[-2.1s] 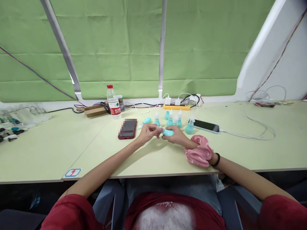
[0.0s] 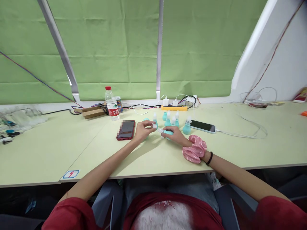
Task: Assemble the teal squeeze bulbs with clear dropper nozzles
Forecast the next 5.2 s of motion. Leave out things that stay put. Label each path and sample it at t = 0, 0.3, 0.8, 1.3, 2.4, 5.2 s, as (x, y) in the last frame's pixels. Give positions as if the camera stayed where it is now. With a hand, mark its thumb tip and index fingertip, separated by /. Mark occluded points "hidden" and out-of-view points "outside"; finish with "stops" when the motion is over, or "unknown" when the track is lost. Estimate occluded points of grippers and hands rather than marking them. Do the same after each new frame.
teal squeeze bulb: (168, 132) (169, 132) (169, 134) (170, 135) (168, 134) (155, 125)
clear dropper nozzle: (160, 130) (157, 128) (158, 131) (159, 132) (158, 132) (154, 116)
left hand: (157, 129)/(157, 124) (158, 131)/(158, 125) (158, 134)/(158, 128) (159, 136)/(160, 129) (159, 136)/(161, 131) (149, 113)/(155, 113)

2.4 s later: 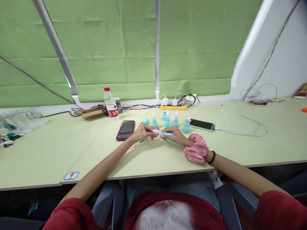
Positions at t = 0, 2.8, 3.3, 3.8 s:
teal squeeze bulb: (168, 134) (154, 125) stops
clear dropper nozzle: (157, 132) (154, 116) stops
teal squeeze bulb: (164, 116) (164, 116) (164, 116) (168, 99)
left hand: (159, 136)/(161, 131) (149, 113)/(154, 113) (150, 108)/(156, 107) (143, 109)/(145, 106)

